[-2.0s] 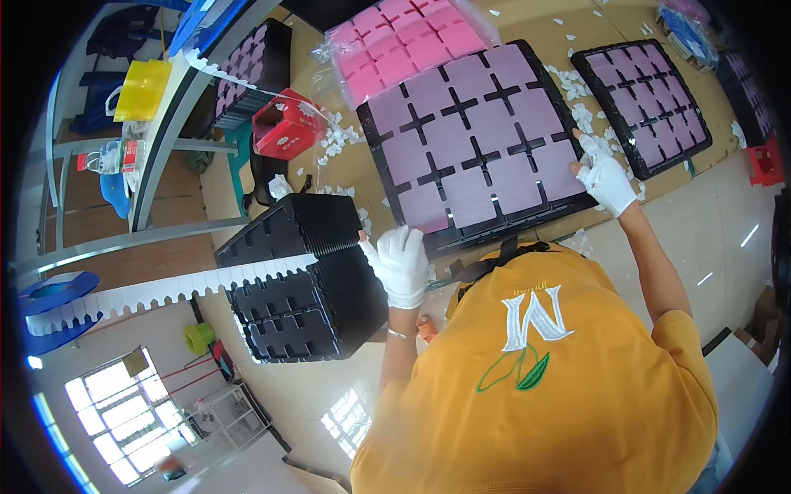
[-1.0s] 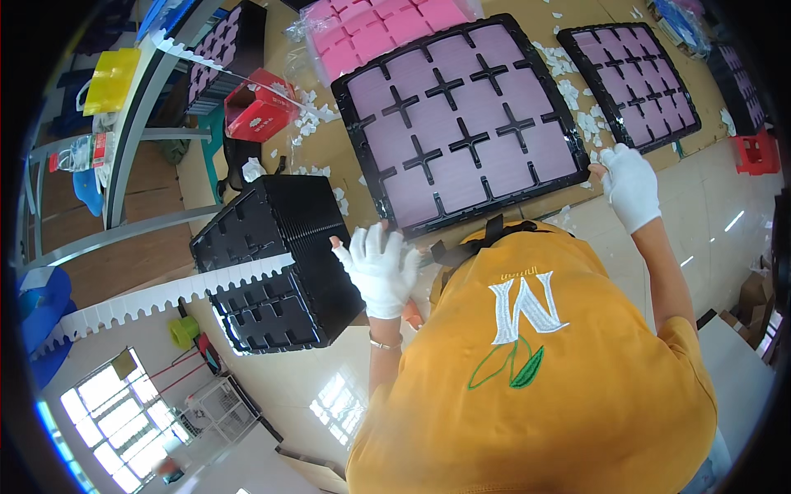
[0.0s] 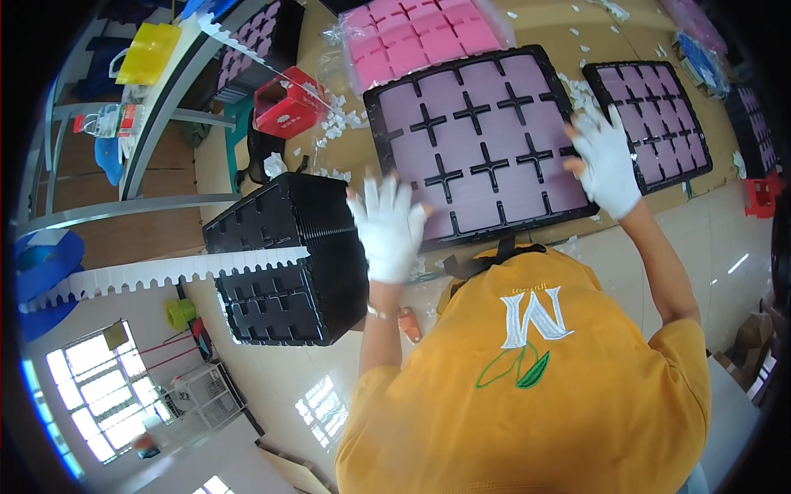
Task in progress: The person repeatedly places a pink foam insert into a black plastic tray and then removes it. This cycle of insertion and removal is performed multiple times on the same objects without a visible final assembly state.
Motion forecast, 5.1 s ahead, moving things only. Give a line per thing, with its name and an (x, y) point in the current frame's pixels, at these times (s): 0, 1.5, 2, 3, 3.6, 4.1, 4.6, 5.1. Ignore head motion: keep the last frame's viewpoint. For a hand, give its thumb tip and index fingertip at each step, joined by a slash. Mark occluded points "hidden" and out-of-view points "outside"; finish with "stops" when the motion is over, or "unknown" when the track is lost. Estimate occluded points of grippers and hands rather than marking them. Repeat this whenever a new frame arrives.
black tray with pink foam insert: (481, 141) (481, 141) (481, 141) (475, 146) (497, 135) (675, 124) (652, 120) (648, 117)
left hand: (422, 203)/(403, 184) (382, 154)/(384, 135) (388, 114)/(395, 97) (372, 180)/(370, 172) (374, 171)/(369, 164) (631, 128)/(623, 125) (605, 148)/(598, 152) (607, 150)/(599, 149)
right hand: (563, 160)/(570, 124) (586, 119)/(586, 112) (585, 117)/(583, 110) (571, 105)/(572, 93) (590, 94)/(586, 94) (709, 128)/(708, 125) (683, 112)/(684, 116) (678, 109)/(678, 111)

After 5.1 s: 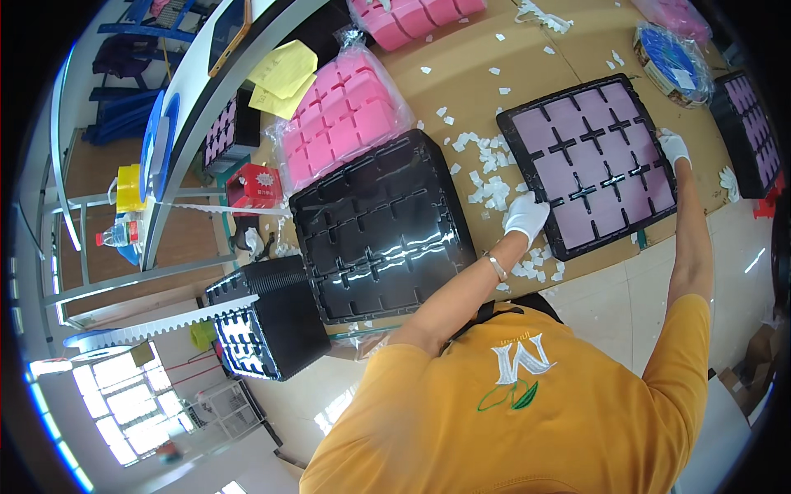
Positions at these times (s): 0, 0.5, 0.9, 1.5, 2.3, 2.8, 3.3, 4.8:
black tray with pink foam insert: (593, 161) (572, 168) stops
strip of white adhesive tabs: (216, 209) (216, 209) (216, 209) (216, 209) (201, 241) (224, 238) (227, 235) (237, 224)
blue tape reel: (157, 146) (157, 146) (157, 146) (157, 146) (179, 132) hidden hidden hidden
left hand: (544, 204)/(539, 201) (531, 208)/(519, 194) (308, 263)/(318, 263) (288, 228)/(280, 221) (248, 269)/(248, 262) (276, 270)/(279, 263) (280, 262)/(275, 258) (280, 252)/(281, 246)
right hand: (656, 130)/(658, 131) (664, 140)/(666, 139) (521, 169)/(512, 170) (522, 165)/(520, 165) (152, 179)/(150, 179) (265, 231)/(269, 218) (274, 261)/(282, 257) (274, 239)/(280, 229)

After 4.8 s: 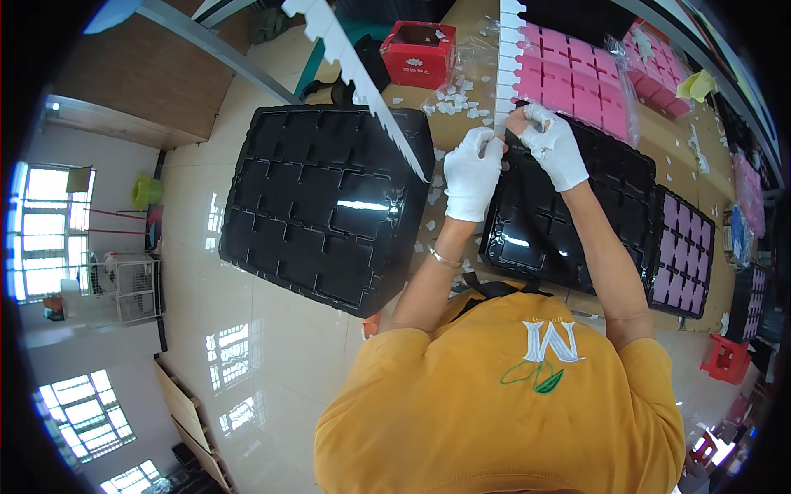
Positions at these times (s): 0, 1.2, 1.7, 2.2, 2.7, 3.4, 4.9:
strip of white adhesive tabs: (508, 68) (491, 87) (491, 79) (498, 84) (497, 89) (497, 111) (486, 68)
left hand: (498, 141)/(497, 136) (483, 127)/(488, 119) (484, 140)/(492, 129) (484, 148)/(490, 134) (485, 152)/(493, 137) (493, 133)/(501, 131) (464, 126)/(468, 119)
right hand: (507, 123)/(510, 120) (515, 248)/(520, 243) (520, 152)/(496, 128) (540, 149)/(517, 126) (514, 163)/(500, 132) (529, 268)/(526, 239) (548, 124)/(536, 125)

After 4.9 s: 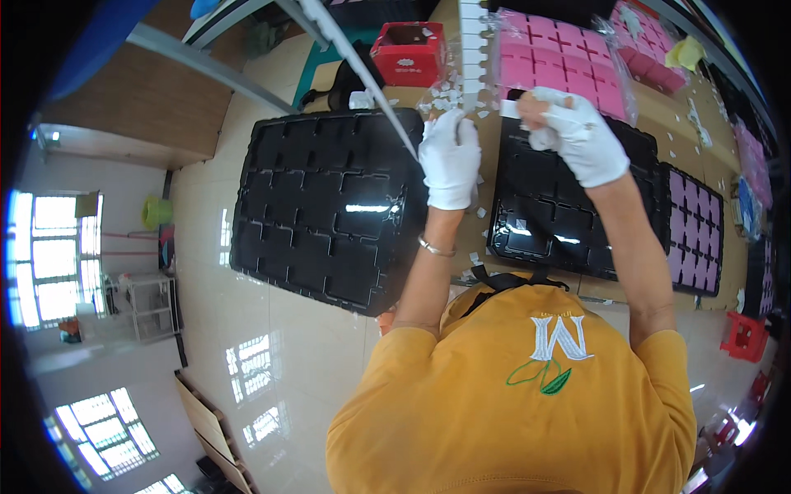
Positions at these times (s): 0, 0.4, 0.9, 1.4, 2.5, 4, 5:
strip of white adhesive tabs: (471, 59) (477, 24) (474, 13) (497, 31) (486, 31) (467, 1) hidden
small white adhesive tab: (509, 109) (657, 168) (640, 163) stops
small white adhesive tab: hidden hidden hidden (488, 85) (639, 253) hidden (640, 254)
left hand: (457, 120)/(461, 113) (463, 99)/(463, 98) (465, 107)/(465, 107) (487, 118)/(489, 115) (471, 153)/(465, 136) (503, 128)/(508, 116) (497, 99)/(490, 100)
right hand: (538, 108)/(528, 111) (657, 166)/(662, 165) (643, 157)/(643, 151) (507, 87)/(505, 83) (644, 256)/(647, 251) (636, 270)/(636, 269) (631, 349)/(629, 349)

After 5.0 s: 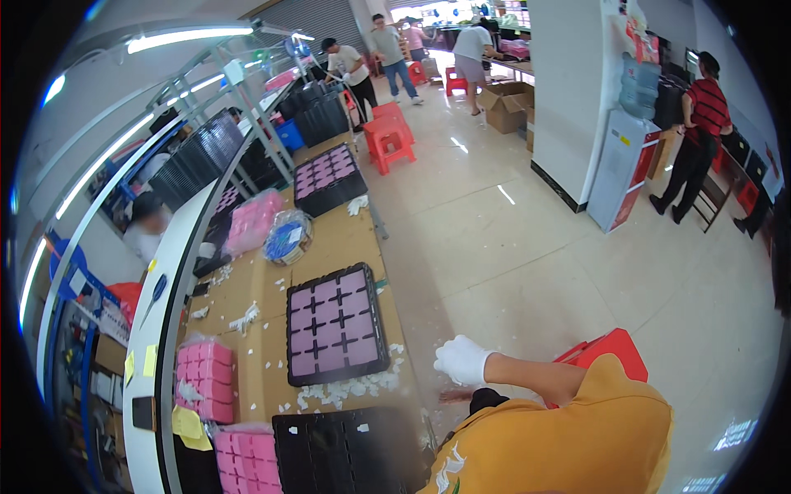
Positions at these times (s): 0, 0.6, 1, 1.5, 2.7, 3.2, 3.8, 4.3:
right hand: (449, 369)/(451, 368) (419, 372)/(418, 369) (438, 375)/(436, 373) (430, 386)/(427, 384) (378, 384)/(368, 390) (376, 384)/(366, 390) (334, 397)/(326, 398) (296, 414)/(294, 415)

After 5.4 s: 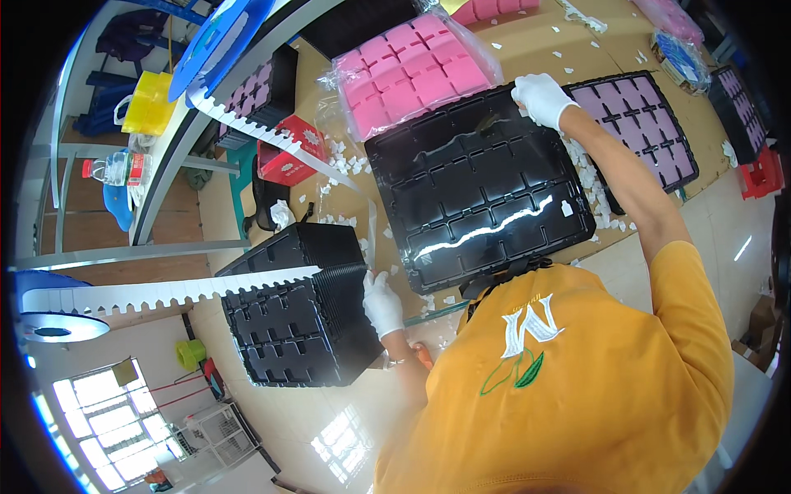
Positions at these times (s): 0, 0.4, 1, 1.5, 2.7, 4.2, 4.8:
pink foam insert sheet: (413, 72) (413, 72) (413, 72) (413, 72) (413, 72) (400, 74) (392, 67)
left hand: (383, 286)/(384, 275) (388, 288)/(388, 277) (389, 298)/(388, 286) (391, 299)/(390, 288) (395, 298)/(394, 287) (371, 133)/(363, 121) (382, 119)/(346, 109)
right hand: (530, 105)/(530, 106) (613, 227)/(607, 223) (577, 199)/(572, 199) (571, 200)/(570, 199) (637, 261)/(636, 260) (476, 73)/(473, 62) (426, 22)/(429, 23)

